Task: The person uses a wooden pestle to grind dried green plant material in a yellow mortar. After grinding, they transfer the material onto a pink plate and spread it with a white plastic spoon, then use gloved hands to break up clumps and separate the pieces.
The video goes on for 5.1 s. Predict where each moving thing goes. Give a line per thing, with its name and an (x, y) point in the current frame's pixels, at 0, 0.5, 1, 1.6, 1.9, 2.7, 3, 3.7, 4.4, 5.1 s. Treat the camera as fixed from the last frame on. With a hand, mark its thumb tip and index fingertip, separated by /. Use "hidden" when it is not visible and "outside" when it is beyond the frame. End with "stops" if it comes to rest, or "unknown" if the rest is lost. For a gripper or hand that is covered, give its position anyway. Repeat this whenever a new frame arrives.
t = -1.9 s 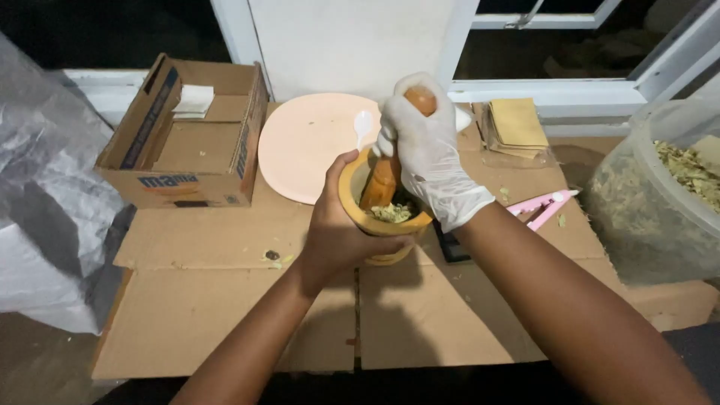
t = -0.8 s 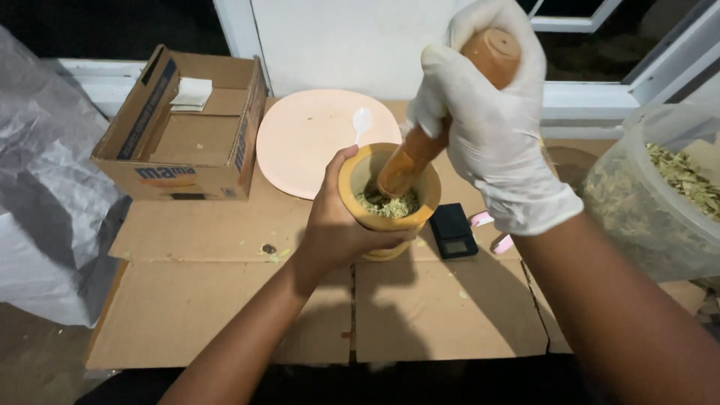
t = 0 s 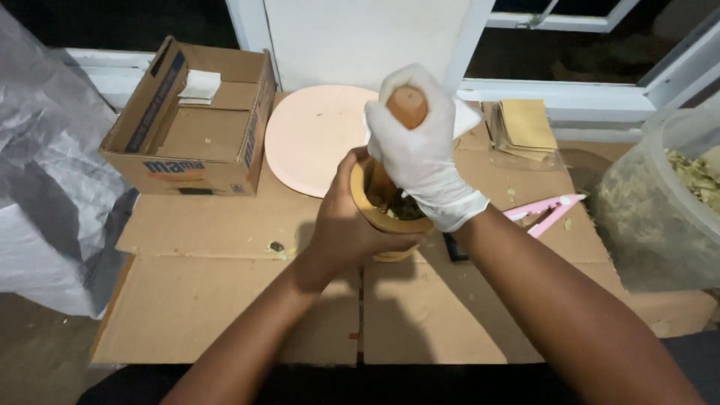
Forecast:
wooden pestle: (393, 155) (405, 151) (427, 142) (410, 155) (411, 153) (417, 155) (397, 163) (402, 154) (427, 154) (412, 155)
left hand: (425, 236)/(384, 153) (423, 240)/(377, 147) (424, 238)/(372, 146) (429, 241)/(375, 147) (425, 240)/(373, 148) (424, 237)/(372, 149) (431, 238)/(371, 140) (420, 238)/(367, 148) stops
right hand: (371, 103)/(382, 107) (389, 98)/(401, 97) (408, 77)/(429, 86) (386, 110)/(399, 106) (405, 102)/(418, 99) (409, 102)/(421, 100) (371, 119)/(385, 116) (387, 97)/(406, 103) (418, 107)/(431, 99) (393, 102)/(406, 112)

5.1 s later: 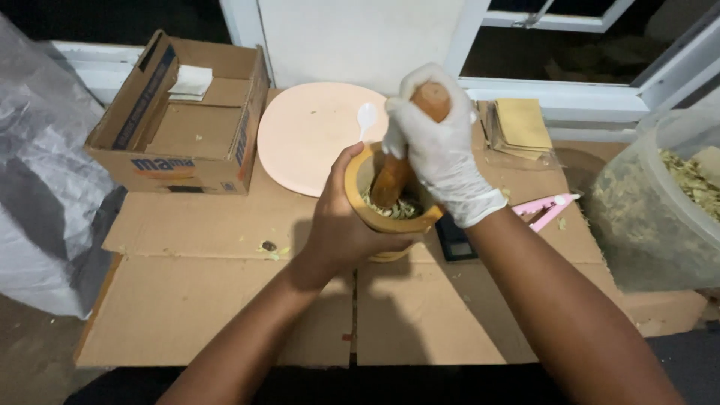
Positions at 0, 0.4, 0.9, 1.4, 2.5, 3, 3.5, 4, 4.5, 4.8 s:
wooden pestle: (406, 152) (402, 146) (408, 140) (382, 158) (415, 160) (401, 159) (384, 149) (401, 140) (394, 150) (422, 135)
right hand: (387, 98)/(400, 108) (389, 94)/(403, 92) (374, 80)/(392, 84) (352, 117)/(361, 112) (408, 103)/(424, 110) (375, 113)/(390, 124) (353, 102)/(363, 101) (376, 67)/(395, 83) (364, 95)/(380, 106) (390, 90)/(413, 98)

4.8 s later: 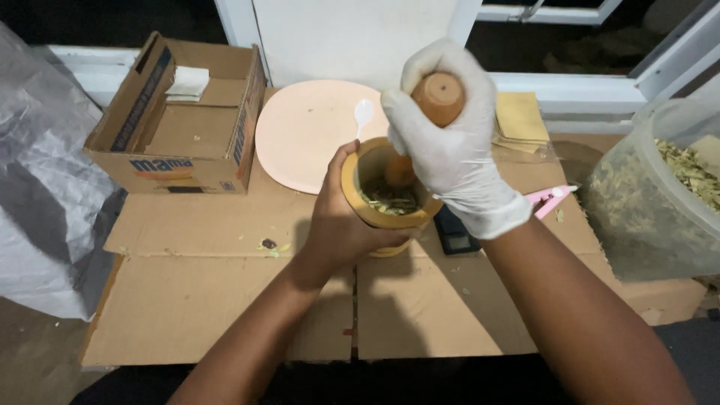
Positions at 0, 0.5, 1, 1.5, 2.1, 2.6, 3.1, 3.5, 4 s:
wooden pestle: (417, 134) (398, 152) (405, 151) (391, 156) (424, 130) (406, 155) (422, 171) (417, 170) (439, 161)
left hand: (414, 232)/(361, 141) (418, 236)/(364, 150) (417, 238)/(362, 151) (428, 239)/(360, 143) (415, 239)/(357, 152) (414, 237)/(358, 151) (417, 239)/(358, 151) stops
right hand: (385, 90)/(408, 98) (387, 91)/(404, 100) (373, 90)/(394, 104) (374, 100)/(386, 102) (393, 65)/(411, 67) (389, 110)/(404, 112) (411, 124)/(428, 125) (402, 126)/(414, 125) (440, 103)/(454, 110)

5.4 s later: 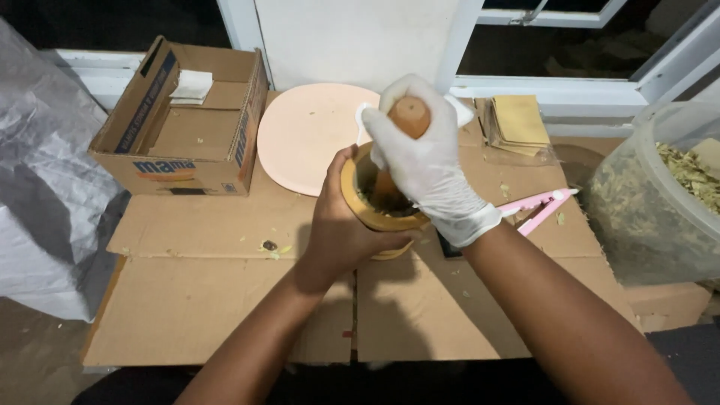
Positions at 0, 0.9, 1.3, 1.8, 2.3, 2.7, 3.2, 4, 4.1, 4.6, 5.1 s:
wooden pestle: (395, 155) (445, 124) (445, 102) (305, 151) (157, 251) (170, 255) (182, 247) stops
left hand: (416, 237)/(353, 147) (403, 201)/(376, 129) (419, 141)/(429, 96) (293, 169)/(317, 134) (137, 250)/(166, 240) (156, 252)/(177, 212) (267, 178)/(281, 127) (379, 160)/(388, 128) (381, 152)/(391, 128) (382, 149)/(395, 129) (389, 246)/(337, 117)
right hand: (363, 109)/(382, 120) (483, 41)/(491, 54) (511, 20)/(524, 12) (335, 175)/(315, 129) (135, 284)/(166, 236) (161, 235)/(185, 214) (269, 169)/(270, 144) (384, 152)/(374, 135) (393, 146)/(380, 131) (394, 162)/(389, 155) (383, 195)/(380, 206)

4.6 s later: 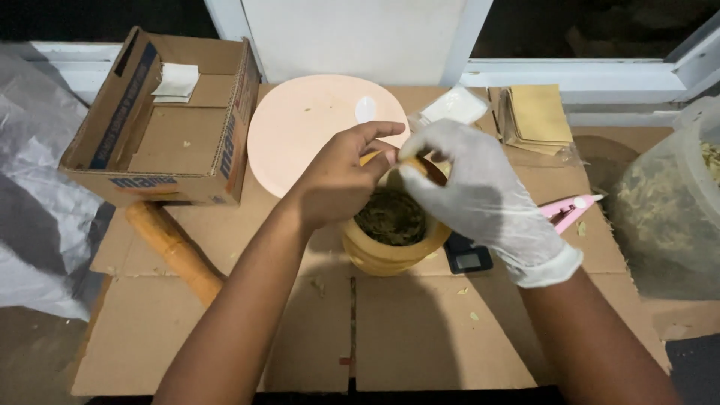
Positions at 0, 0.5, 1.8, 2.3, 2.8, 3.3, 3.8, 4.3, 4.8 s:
yellow mortar: (394, 214) (389, 212) (284, 234) (174, 243) (189, 246) (182, 246) stops
pink plate: (328, 138) (328, 138) (328, 138) (328, 138) (328, 138) (333, 140) (361, 220) (360, 239) (360, 239)
white plastic spoon: (364, 116) (364, 116) (364, 116) (364, 116) (366, 120) (368, 125) (390, 196) (382, 238) (382, 238)
left hand: (390, 155)/(404, 130) (397, 276)/(337, 122) (293, 289)/(236, 152) (194, 300)/(136, 174) (263, 238)/(238, 177) (342, 208)/(345, 204) (395, 305)/(391, 277) (358, 224)/(334, 178) (356, 226)/(355, 179)
right hand: (403, 172)/(397, 163) (391, 211)/(387, 222) (249, 243)/(244, 213) (112, 248)/(114, 207) (293, 163)/(283, 142) (372, 209)/(371, 200) (399, 275)/(399, 244) (378, 233)/(388, 189) (364, 210)/(372, 167)

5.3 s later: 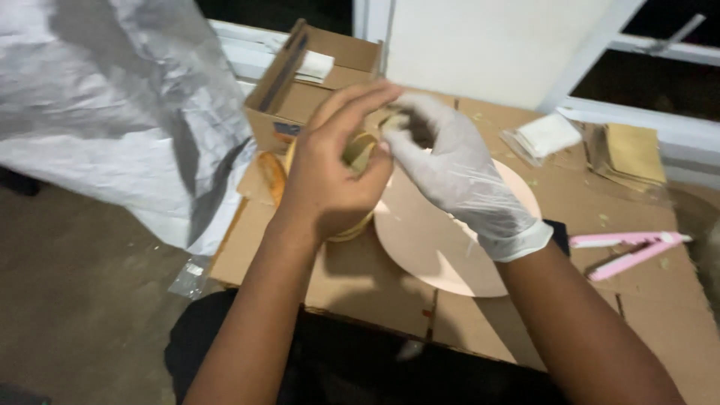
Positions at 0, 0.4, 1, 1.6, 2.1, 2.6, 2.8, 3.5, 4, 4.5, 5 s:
yellow mortar: (334, 182) (327, 180) (345, 178) (349, 175) (356, 173) (342, 174) (340, 175) (355, 161) (355, 167) (350, 171) (344, 179)
clump of dried green plant material: (325, 184) (325, 184) (335, 185) (343, 186) (345, 180) (338, 163) (342, 157) (449, 89) (440, 186) (422, 201) (421, 203)
left hand: (377, 147)/(397, 90) (354, 215)/(288, 119) (368, 222)/(307, 131) (373, 216)/(314, 131) (381, 214)/(314, 126) (374, 203)/(297, 115) (372, 201)/(293, 115) (388, 189)/(303, 94) (384, 200)/(305, 109) (374, 206)/(298, 120) (370, 212)/(295, 127)
right hand: (390, 134)/(373, 101) (329, 166)/(330, 177) (366, 184)/(369, 169) (419, 200)/(407, 174) (398, 181)/(368, 148) (357, 169)/(336, 176) (356, 160)/(326, 165) (442, 107)/(428, 98) (449, 192)/(424, 184) (442, 209)/(416, 189) (438, 209)/(420, 203)

